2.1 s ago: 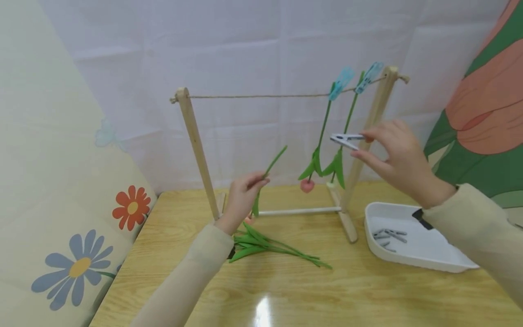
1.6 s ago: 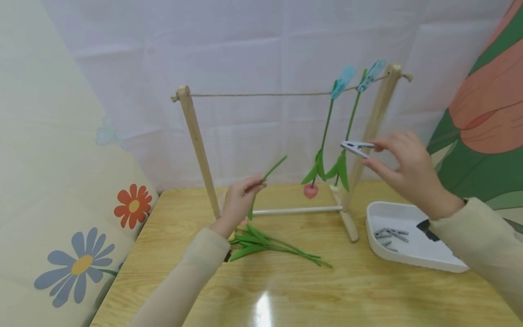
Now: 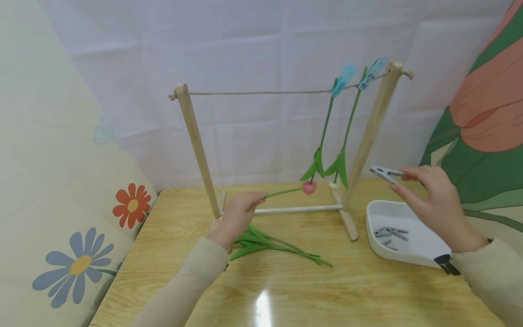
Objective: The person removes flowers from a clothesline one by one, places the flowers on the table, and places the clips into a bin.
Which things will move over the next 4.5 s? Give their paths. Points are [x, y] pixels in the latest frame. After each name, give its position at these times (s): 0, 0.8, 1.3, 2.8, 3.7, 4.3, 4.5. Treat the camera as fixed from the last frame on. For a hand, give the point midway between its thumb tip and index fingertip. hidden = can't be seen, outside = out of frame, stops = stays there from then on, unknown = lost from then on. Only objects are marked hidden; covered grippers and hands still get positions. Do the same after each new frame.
pale pink tulip: [260, 198] [266, 212] [266, 215] [269, 228] [268, 234] [266, 238] [266, 239]
gray clothespin: [387, 174] [391, 187] [398, 193] [408, 209] [409, 215] [401, 217] [398, 219]
left hand: [267, 200] [274, 213] [276, 217] [283, 236] [282, 241] [282, 245] [282, 246]
right hand: [403, 182] [405, 192] [412, 197] [423, 212] [419, 218] [411, 220] [408, 221]

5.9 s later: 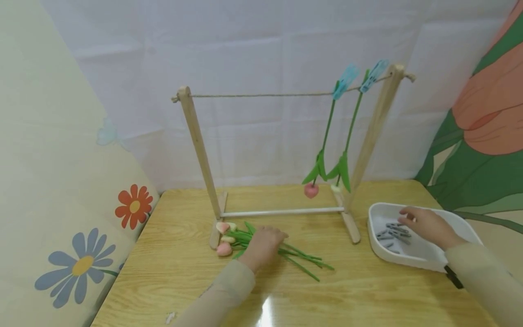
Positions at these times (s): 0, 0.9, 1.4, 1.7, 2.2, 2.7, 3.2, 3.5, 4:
left hand: [285, 240] [288, 227] [297, 211] [301, 202] [314, 186] [312, 169] [321, 152] [327, 144] [332, 135]
right hand: [405, 218] [404, 215] [399, 218] [395, 219] [387, 213] [379, 208] [376, 207] [375, 208] [370, 204]

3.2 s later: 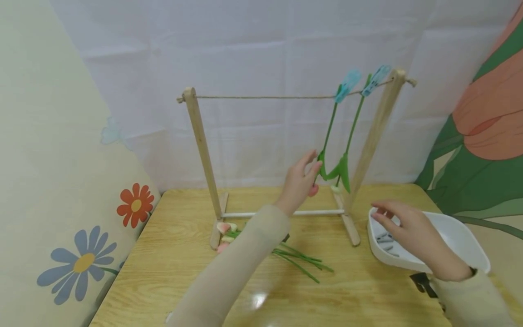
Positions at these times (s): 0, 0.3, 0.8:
left hand: [322, 154] [328, 147] [334, 138]

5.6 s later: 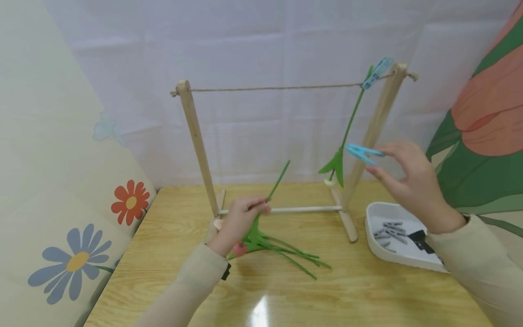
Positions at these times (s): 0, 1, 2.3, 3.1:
deep pink tulip: [261, 207] [259, 231] [256, 242] [257, 244]
bright blue clothespin: [364, 153] [388, 179] [400, 202] [412, 214]
left hand: [272, 205] [274, 237] [262, 248] [272, 251]
right hand: [379, 162] [402, 184] [416, 206] [426, 217]

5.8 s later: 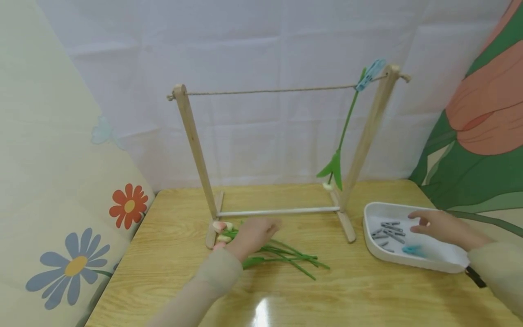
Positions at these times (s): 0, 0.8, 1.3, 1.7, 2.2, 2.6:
left hand: [282, 229] [293, 206] [301, 198] [303, 192] [313, 184] unknown
right hand: [417, 225] [401, 203] [403, 178] [404, 159] [396, 146] unknown

